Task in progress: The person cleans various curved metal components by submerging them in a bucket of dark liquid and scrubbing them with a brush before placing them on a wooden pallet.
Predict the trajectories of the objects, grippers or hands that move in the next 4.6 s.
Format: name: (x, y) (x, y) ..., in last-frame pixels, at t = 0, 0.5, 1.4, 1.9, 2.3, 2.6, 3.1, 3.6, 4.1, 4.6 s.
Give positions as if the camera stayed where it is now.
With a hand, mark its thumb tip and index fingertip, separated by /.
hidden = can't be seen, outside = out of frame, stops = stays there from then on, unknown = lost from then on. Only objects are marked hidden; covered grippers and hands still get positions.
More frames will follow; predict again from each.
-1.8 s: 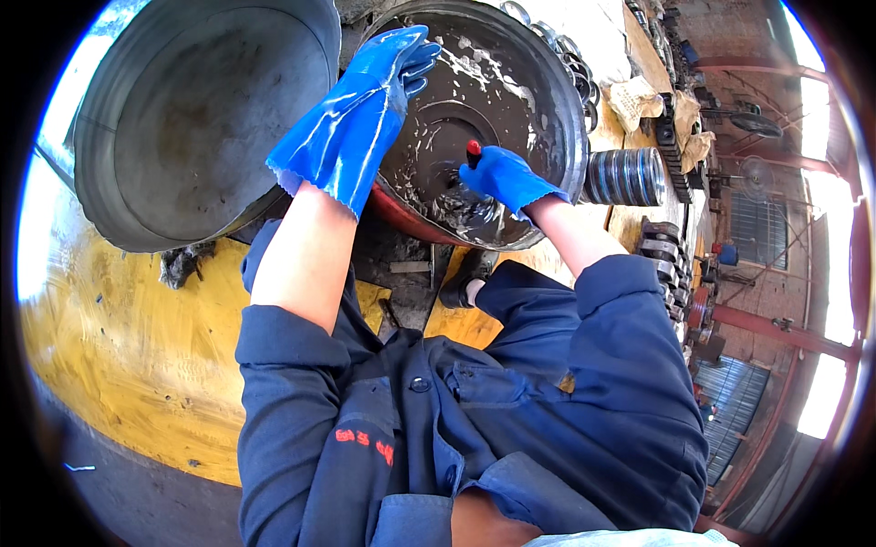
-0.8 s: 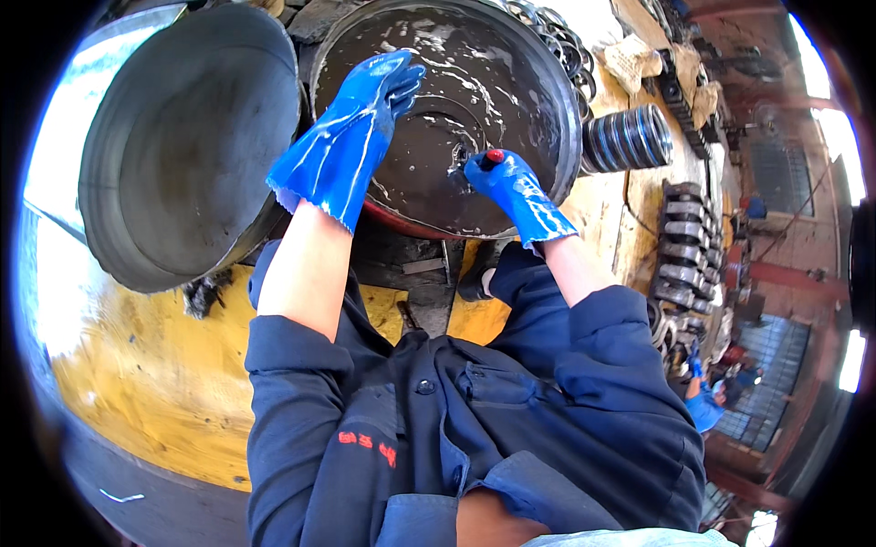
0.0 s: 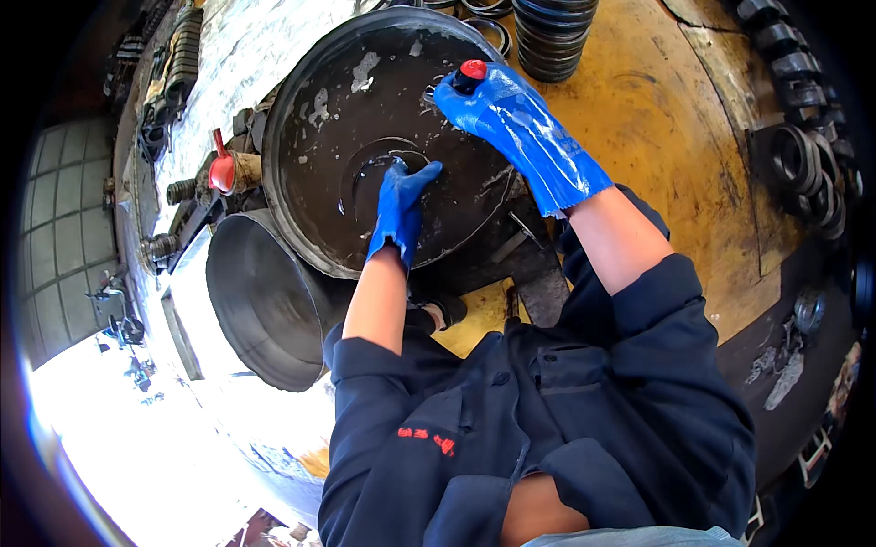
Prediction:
brush with red-tipped black handle: (457, 85) (455, 95) (399, 156) (430, 154) (352, 200) (358, 167) (405, 157) (388, 158) (384, 155) (387, 163)
dark metal ring: (389, 185) (383, 192) (371, 218) (366, 202) (360, 232) (354, 222) (362, 211) stops
left hand: (427, 174)/(420, 179) (424, 172)/(425, 174) (342, 182)/(349, 179) (341, 220)/(355, 208) (348, 227)/(335, 209) (352, 235)/(332, 210) (354, 224)/(328, 211) (350, 225)/(333, 208) (348, 225)/(328, 209) (343, 223)/(319, 212)
right hand: (434, 98)/(448, 102) (440, 100)/(449, 102) (405, 169)/(413, 160) (419, 172)/(429, 169) (331, 222)/(325, 216) (344, 173)/(354, 188) (390, 168)/(398, 174) (374, 163)/(382, 175) (365, 167)/(373, 176) (367, 173)/(377, 186)

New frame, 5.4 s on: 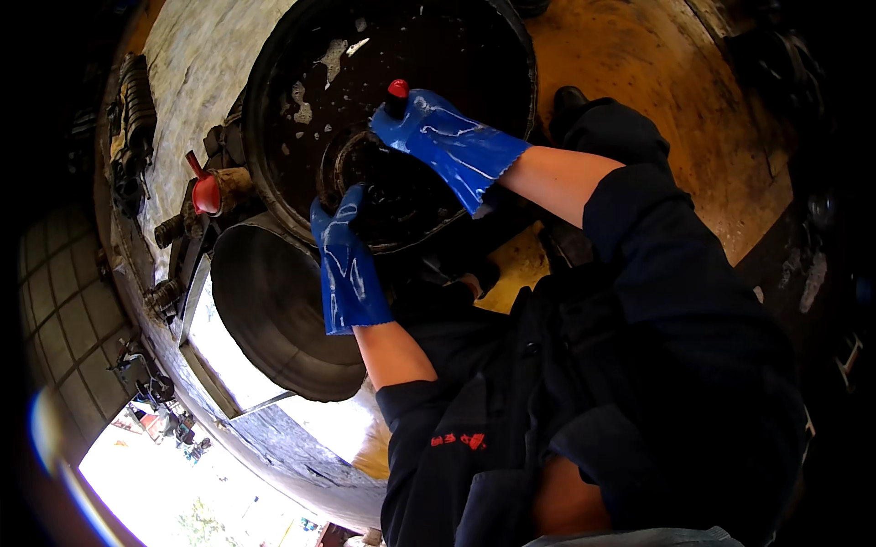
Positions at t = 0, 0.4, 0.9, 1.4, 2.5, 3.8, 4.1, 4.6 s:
brush with red-tipped black handle: (393, 109) (423, 106) (372, 175) (426, 201) (428, 209) (392, 171) (384, 149) (381, 142)
dark metal ring: (370, 178) (379, 174) (365, 184) (369, 181) (369, 180) (363, 182) (374, 178) (369, 198)
left hand: (356, 190)/(323, 192) (326, 183)/(334, 177) (295, 201)/(316, 185) (294, 194)/(327, 178) (301, 195)/(329, 180) (316, 175)/(342, 168) (323, 171)/(344, 159) (308, 195)/(347, 168)
right hand: (380, 123)/(393, 138) (401, 116)/(409, 125) (356, 196)/(351, 191) (436, 207)/(431, 198) (431, 218)/(414, 216) (375, 167)/(366, 148) (396, 146)/(387, 137) (363, 162)/(365, 158)

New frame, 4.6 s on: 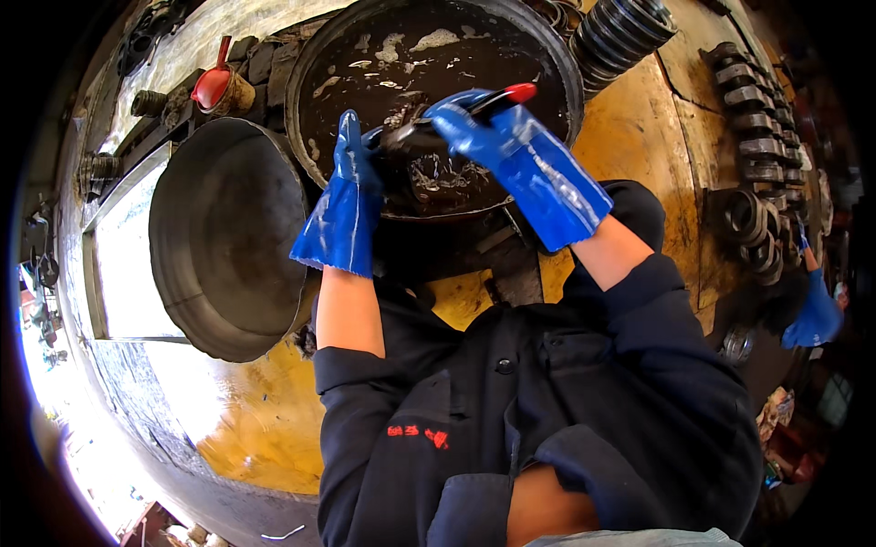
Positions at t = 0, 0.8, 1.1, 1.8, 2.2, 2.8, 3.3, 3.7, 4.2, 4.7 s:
brush with red-tipped black handle: (458, 116) (466, 72) (497, 104) (429, 78) (477, 80) (482, 95) (516, 83) (435, 94) (452, 71) (499, 95)
dark metal ring: (394, 161) (416, 138) (427, 131) (396, 147) (393, 131) (413, 151) (425, 130) (382, 156) (382, 139) (406, 139)
left hand: (348, 123)/(390, 126) (359, 127)/(407, 131) (365, 116)/(415, 123) (373, 93)/(406, 95) (393, 126)/(394, 121) (431, 127)/(398, 109) (431, 133)/(418, 125) (408, 163)/(399, 134) (401, 159)/(390, 135) (396, 146)/(380, 129)
right hand: (435, 121)/(432, 121) (466, 86)/(473, 98) (485, 105)/(490, 115) (415, 102)/(427, 115) (483, 67)/(475, 87) (472, 94)/(470, 111) (515, 81)/(507, 92) (430, 103)/(428, 104) (435, 79)/(443, 99) (490, 98)/(491, 109)

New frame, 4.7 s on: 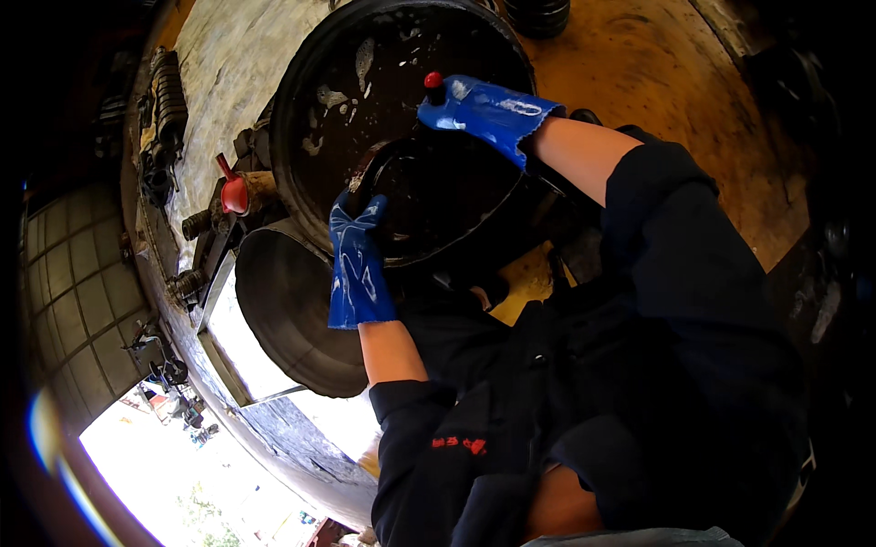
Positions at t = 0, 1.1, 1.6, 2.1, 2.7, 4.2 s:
brush with red-tipped black handle: (435, 101) (382, 137) (397, 119) (405, 127) (423, 148) (430, 109)
left hand: (379, 198)/(362, 187) (366, 199)/(363, 195) (367, 188)/(364, 188) (367, 185)/(365, 186) (362, 193)/(360, 192) (375, 199)/(354, 190)
right hand: (424, 114)/(439, 116) (364, 150)/(379, 161) (397, 134)/(409, 146) (403, 141)/(411, 154) (411, 161)/(418, 167) (414, 121)/(430, 130)

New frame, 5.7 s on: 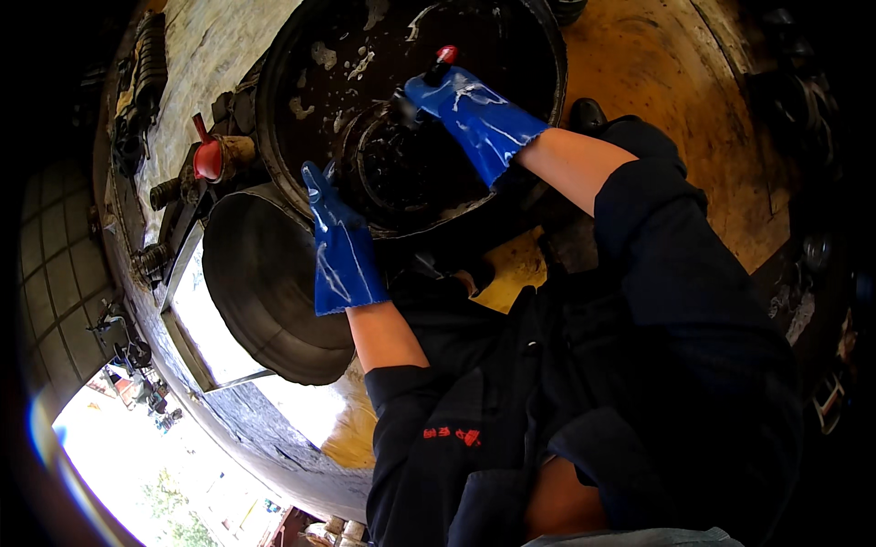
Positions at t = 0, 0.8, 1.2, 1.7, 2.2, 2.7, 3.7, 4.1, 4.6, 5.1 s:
brush with red-tipped black handle: (424, 85) (411, 79) (461, 72) (472, 65) (404, 96) (464, 40) (480, 62) (411, 84) (427, 79) (418, 75)
dark metal ring: (386, 159) (391, 150) (410, 148) (414, 150) (380, 162) (398, 142) (398, 137) (379, 146) (390, 135) (384, 143)
left hand: (299, 173)/(332, 148) (320, 149)/(358, 138) (356, 120)/(374, 122) (412, 111)/(404, 111) (401, 174)/(384, 146) (408, 169)/(392, 144) (389, 160)/(370, 146) (387, 164)/(364, 143) (386, 157)/(363, 140) (376, 161)/(354, 148)
right hand: (410, 86)/(414, 103) (389, 98)/(396, 106) (445, 81)/(449, 91) (459, 72)/(462, 84) (392, 114)/(398, 121) (447, 47)/(464, 62) (465, 76)/(476, 93) (401, 98)/(406, 110) (416, 91)/(421, 102) (416, 83)/(421, 80)

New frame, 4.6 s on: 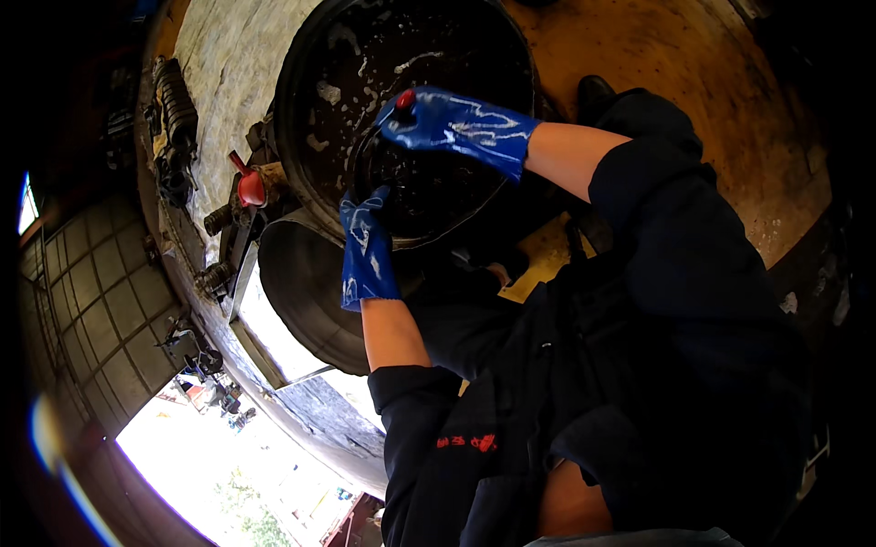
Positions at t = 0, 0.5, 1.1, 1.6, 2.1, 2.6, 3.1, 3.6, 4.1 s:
brush with red-tipped black handle: (396, 118) (387, 115) (379, 129) (404, 111) (390, 146) (389, 117) (380, 129) (425, 108) (391, 113)
right hand: (389, 131)/(398, 138) (387, 124)/(393, 118) (378, 138)/(389, 128) (401, 118)/(409, 106) (381, 146)/(385, 143) (384, 130)/(391, 121) (375, 140)/(388, 134) (421, 124)/(432, 130) (380, 125)/(397, 132)

